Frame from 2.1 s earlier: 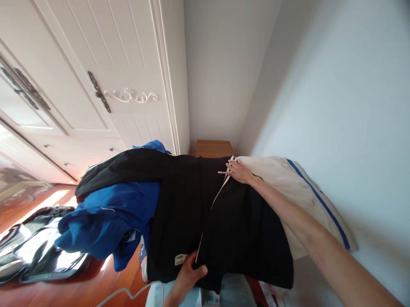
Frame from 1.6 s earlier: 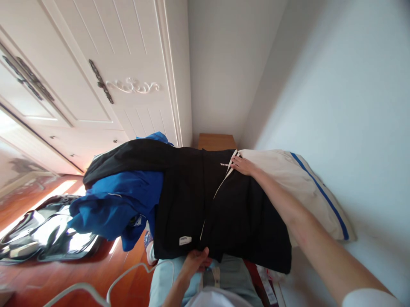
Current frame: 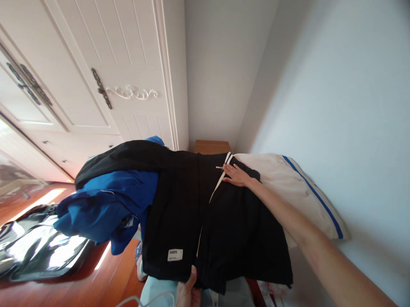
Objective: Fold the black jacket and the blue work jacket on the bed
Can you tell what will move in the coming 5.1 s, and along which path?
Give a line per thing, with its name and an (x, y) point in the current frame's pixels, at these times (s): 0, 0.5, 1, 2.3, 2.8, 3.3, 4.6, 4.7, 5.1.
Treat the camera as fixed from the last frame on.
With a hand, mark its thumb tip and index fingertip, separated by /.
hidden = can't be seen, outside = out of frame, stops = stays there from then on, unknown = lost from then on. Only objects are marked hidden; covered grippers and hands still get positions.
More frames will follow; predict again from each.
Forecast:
black jacket with white trim: (204, 215) (204, 213) (206, 205) (207, 206) stops
left hand: (195, 263)/(192, 257) (195, 262)/(195, 267) (216, 258)/(220, 262) (232, 154)/(227, 155) unknown
right hand: (222, 179)/(221, 168) (228, 165)/(229, 157) (232, 218)/(224, 198) (249, 168)/(249, 165) (252, 168)/(251, 172) (250, 166)/(252, 165) (251, 169)/(254, 172) (253, 168)/(253, 168) (236, 171)/(237, 163)

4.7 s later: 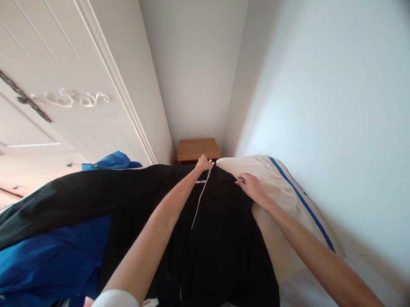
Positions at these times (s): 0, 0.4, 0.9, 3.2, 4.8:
black jacket with white trim: (191, 235) (190, 236) (189, 236) (178, 228) (180, 270)
left hand: (212, 162)/(210, 158) (219, 167)/(220, 166) (220, 169)/(219, 164) outside outside
right hand: (237, 181)/(237, 181) (218, 188)/(219, 176) (228, 213)/(227, 193) outside/(131, 301) (199, 214)/(193, 221)

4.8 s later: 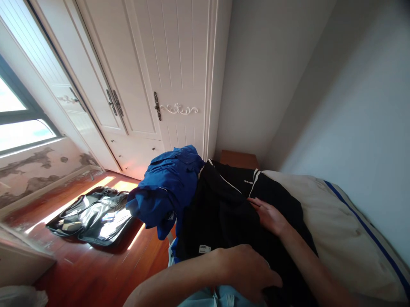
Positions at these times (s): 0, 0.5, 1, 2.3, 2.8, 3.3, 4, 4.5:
black jacket with white trim: (240, 223) (241, 221) (238, 215) (238, 215) (237, 216) (236, 214) stops
left hand: (270, 299)/(277, 292) (208, 195)/(209, 182) (198, 182)/(200, 180) (193, 179)/(195, 181) (199, 181)/(200, 183) (197, 180)/(199, 183) (195, 181)/(198, 185) (193, 183)/(198, 183)
right hand: (255, 196)/(248, 199) (222, 163)/(223, 164) (206, 160)/(209, 161) (212, 165)/(214, 167) (207, 166)/(209, 161) (212, 157)/(213, 161) (212, 158)/(213, 160) (208, 161)/(211, 161)

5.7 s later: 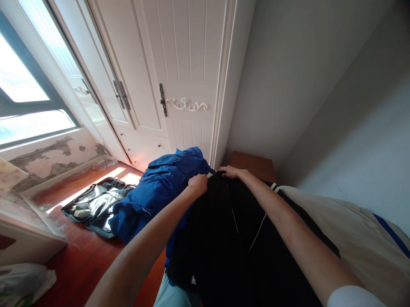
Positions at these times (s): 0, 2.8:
black jacket with white trim: (240, 243) (244, 268)
left hand: (204, 187)/(205, 183) outside
right hand: (223, 176)/(216, 173) outside

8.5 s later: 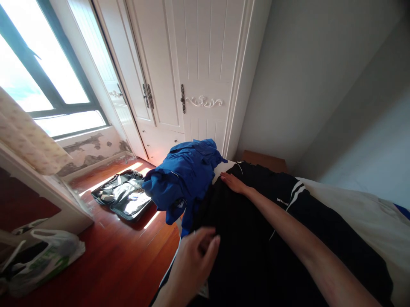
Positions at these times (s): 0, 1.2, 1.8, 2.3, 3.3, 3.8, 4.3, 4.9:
black jacket with white trim: (269, 243) (271, 258) (267, 258) (262, 255) (267, 253) (264, 257) (260, 244) (255, 255)
left hand: (217, 236)/(212, 232) (211, 195)/(209, 191) (208, 191)/(209, 185) (206, 183)/(208, 183) (206, 187)/(202, 189) (198, 239)/(184, 232) (194, 265)/(188, 260) (182, 297)/(179, 298)
right hand: (220, 177)/(217, 175) (226, 172)/(223, 173) (224, 173)/(221, 173) (227, 171)/(224, 172) (228, 168)/(225, 166) (232, 174)/(229, 169) outside outside

